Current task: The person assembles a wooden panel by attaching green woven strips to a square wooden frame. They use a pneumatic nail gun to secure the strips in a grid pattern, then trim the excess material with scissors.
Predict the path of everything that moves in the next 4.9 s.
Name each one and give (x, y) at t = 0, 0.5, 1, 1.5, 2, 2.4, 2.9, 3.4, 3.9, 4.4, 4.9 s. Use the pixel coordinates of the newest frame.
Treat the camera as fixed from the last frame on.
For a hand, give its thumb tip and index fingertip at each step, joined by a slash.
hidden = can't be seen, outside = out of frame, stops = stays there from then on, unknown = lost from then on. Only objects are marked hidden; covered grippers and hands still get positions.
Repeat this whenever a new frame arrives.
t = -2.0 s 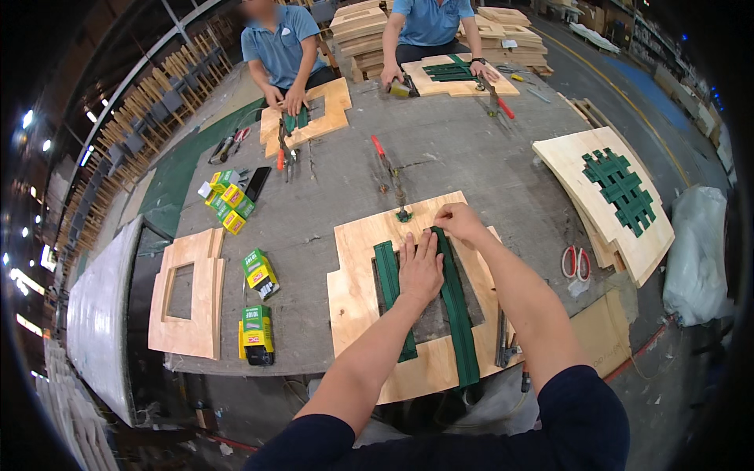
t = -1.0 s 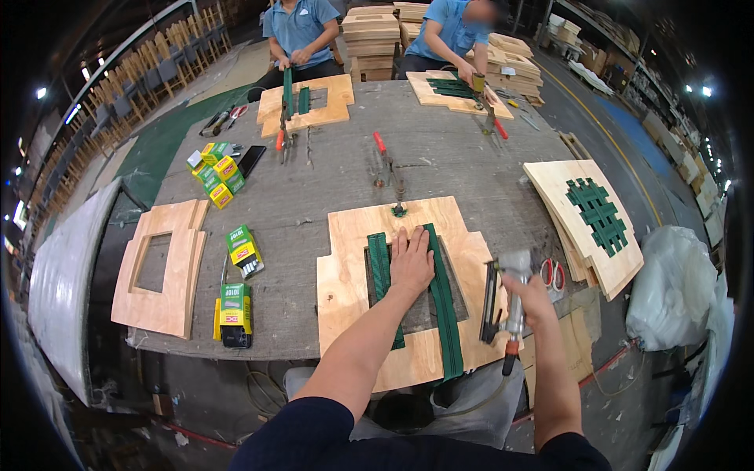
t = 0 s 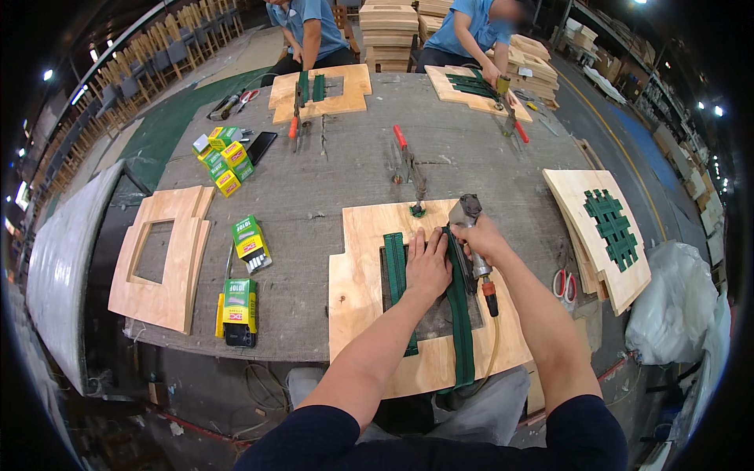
gray pneumatic staple gun: (470, 241) (465, 242) (466, 244) (480, 243) (506, 255) stops
green webbing strip: (461, 312) (458, 309) (459, 311) (454, 306) (451, 307) (447, 310) (450, 309) (460, 334) (464, 315) stops
left hand: (447, 260)/(444, 232) (436, 257)/(438, 245) (437, 257)/(438, 248) (434, 251)/(433, 242) (440, 247)/(436, 241) (458, 300)/(435, 269) (459, 290)/(451, 283) (477, 394)/(487, 404) (454, 381)/(473, 354) (454, 375)/(483, 352) (453, 373)/(481, 355)
right hand: (451, 229)/(457, 229) (443, 228)/(450, 228) (445, 233)/(452, 230) (460, 226)/(466, 229) (507, 247)/(517, 248) (540, 332)/(542, 321) (529, 348)/(521, 339) (463, 327)/(442, 340) (471, 356)/(460, 368) (470, 372)/(459, 384) (470, 378)/(460, 391)

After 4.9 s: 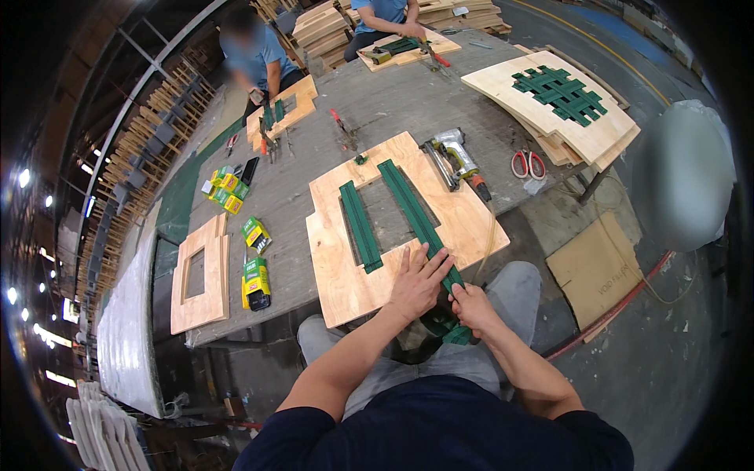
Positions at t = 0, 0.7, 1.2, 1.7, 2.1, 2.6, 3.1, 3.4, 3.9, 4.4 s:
gray pneumatic staple gun: (454, 160) (454, 160) (454, 160) (454, 160) (469, 164) (484, 177) (455, 249) (450, 252) (433, 254) (467, 259)
green webbing strip: (422, 224) (423, 221) (424, 219) (425, 218) (435, 223) (434, 219) (435, 216) (434, 215) (422, 207) (414, 218)
left hand: (436, 283)/(453, 255) (457, 320)/(462, 300) (459, 273)/(464, 272) (465, 278)/(462, 265) (473, 286)/(469, 266) (470, 279)/(464, 261) (468, 278)/(463, 261) (469, 280)/(465, 264) (461, 273)/(458, 264) (419, 212)/(434, 227)
right hand: (454, 283)/(450, 300) (451, 284)/(454, 300) (458, 289)/(459, 302) (458, 277)/(465, 279) (467, 163)/(477, 158) (475, 160)/(487, 165) (447, 248)/(453, 241) (445, 253)/(449, 242) (432, 254)/(439, 246) (465, 247)/(472, 242)

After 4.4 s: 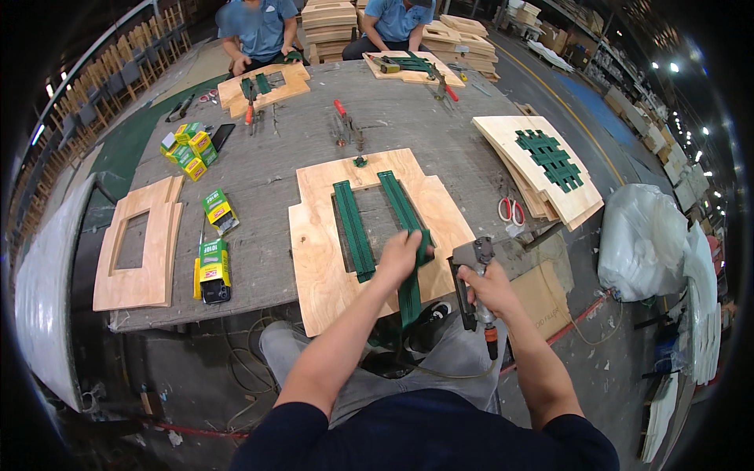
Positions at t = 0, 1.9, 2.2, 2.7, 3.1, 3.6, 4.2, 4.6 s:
gray pneumatic staple gun: (475, 280) (456, 209) stops
red and white scissors: (509, 206) (509, 206) (512, 206) (468, 257) (451, 257) (455, 245) (496, 204) (496, 204)
green webbing strip: (410, 232) (418, 228) (418, 218) (412, 217) (411, 216) (404, 215) stops
green webbing strip: hidden hidden hidden hidden hidden (390, 277) (393, 288) (399, 300)
left hand: (420, 228)/(426, 245) (414, 283)/(419, 292) (405, 224)/(414, 237) (400, 224)/(404, 237) (399, 229)/(403, 243) (384, 245)/(390, 247) (401, 307)/(406, 291) (384, 294)/(385, 285)
right hand: (461, 268)/(463, 264) (480, 196)/(491, 197) (510, 210)/(518, 194) (466, 274)/(466, 245) (452, 274)/(448, 246) (450, 248)/(455, 232) (430, 238)/(427, 229) (406, 275)/(407, 269)

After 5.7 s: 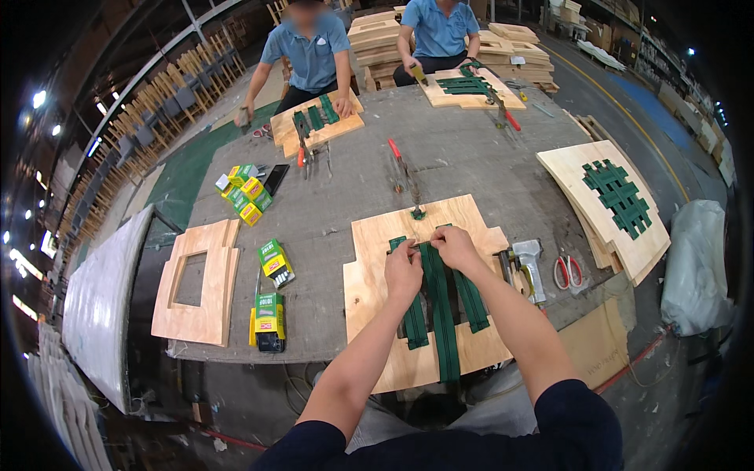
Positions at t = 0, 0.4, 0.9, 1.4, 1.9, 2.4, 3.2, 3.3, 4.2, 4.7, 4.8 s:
gray pneumatic staple gun: (525, 270) (525, 270) (521, 276) (531, 271) (453, 241) (446, 244) (442, 252) (444, 252) (503, 257) (517, 266) (524, 273)
green webbing strip: (442, 310) (445, 312) (441, 305) (445, 302) (451, 304) (452, 306) (454, 311) (453, 312) (451, 307) (453, 321) (456, 333)
left hand: (418, 253)/(413, 241) (429, 257)/(425, 238) (428, 255)/(419, 237) (431, 254)/(425, 235) (437, 258)/(431, 236) (435, 267)/(432, 247) (436, 282)/(436, 266) (436, 281)/(435, 265) (460, 388)/(454, 369) (473, 401)/(469, 405) (475, 417)/(466, 426)
right hand: (433, 242)/(433, 240) (431, 233)/(430, 232) (530, 255)/(539, 251) (526, 258)/(532, 257) (436, 226)/(444, 224) (430, 231)/(437, 228) (426, 237)/(433, 237) (428, 236)/(435, 236) (497, 221)/(498, 231) (519, 251)/(533, 254) (506, 275)/(510, 288)

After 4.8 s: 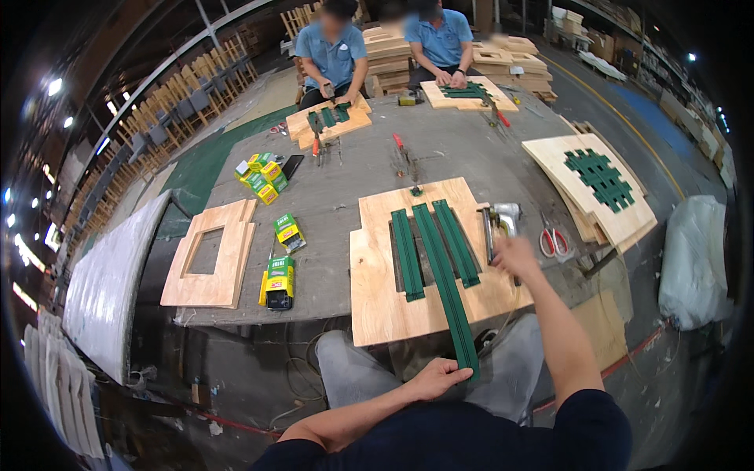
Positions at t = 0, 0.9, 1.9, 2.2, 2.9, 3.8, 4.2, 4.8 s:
gray pneumatic staple gun: (502, 230) (502, 230) (502, 230) (502, 230) (502, 230) (473, 305) (464, 312) (456, 314)
green webbing strip: (447, 287) (441, 273) (440, 276) (436, 271) (448, 273) (453, 269) (449, 268) (443, 264)
left hand: (469, 370)/(461, 382) (440, 329)/(460, 294) (444, 363)/(468, 346) (455, 336)/(451, 334) (464, 340)/(463, 322) (455, 328)/(457, 311) (466, 334)/(465, 322) (462, 329)/(462, 317)
right hand: (490, 237)/(495, 252) (451, 334)/(447, 346) (455, 349)/(460, 353) (453, 347)/(455, 347) (523, 237)/(535, 236) (459, 297)/(464, 300) (452, 306)/(457, 307) (444, 305)/(449, 305)

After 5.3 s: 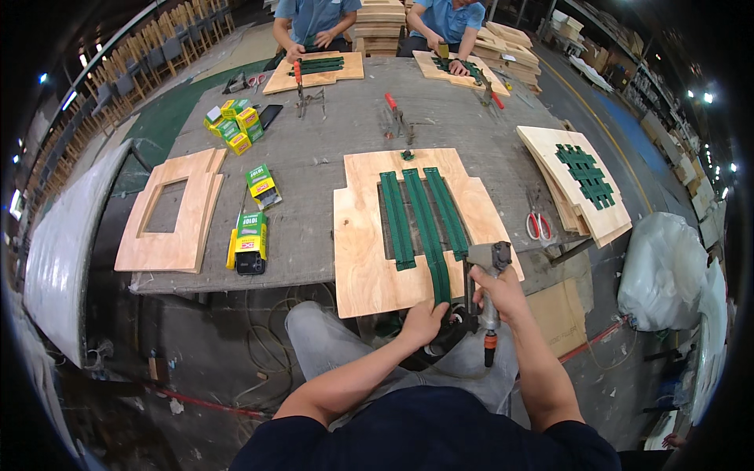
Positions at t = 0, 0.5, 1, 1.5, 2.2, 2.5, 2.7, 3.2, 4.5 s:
gray pneumatic staple gun: (488, 283) (470, 277) (462, 276) (487, 263) (531, 228) stops
red and white scissors: (537, 223) (537, 223) (537, 223) (537, 223) (537, 223) (535, 226) (542, 223) (489, 259) (543, 215)
green webbing strip: (430, 238) (424, 231) (426, 228) (423, 223) (434, 241) (434, 231) (435, 227) (433, 224) (437, 218)
left hand: (447, 303)/(444, 305) (431, 225)/(436, 237) (433, 227)/(437, 239) (424, 227)/(429, 238) (433, 298)/(437, 303) (431, 259)/(436, 267) (429, 237)/(435, 249) (421, 228)/(426, 241) (407, 324)/(409, 316)
right hand: (472, 269)/(473, 269) (450, 267)/(455, 270) (443, 272)/(448, 272) (471, 245)/(471, 252) (516, 219)/(524, 224) (535, 232)/(542, 221) (542, 231)/(548, 211) (486, 279)/(489, 252) (540, 216)/(550, 208)

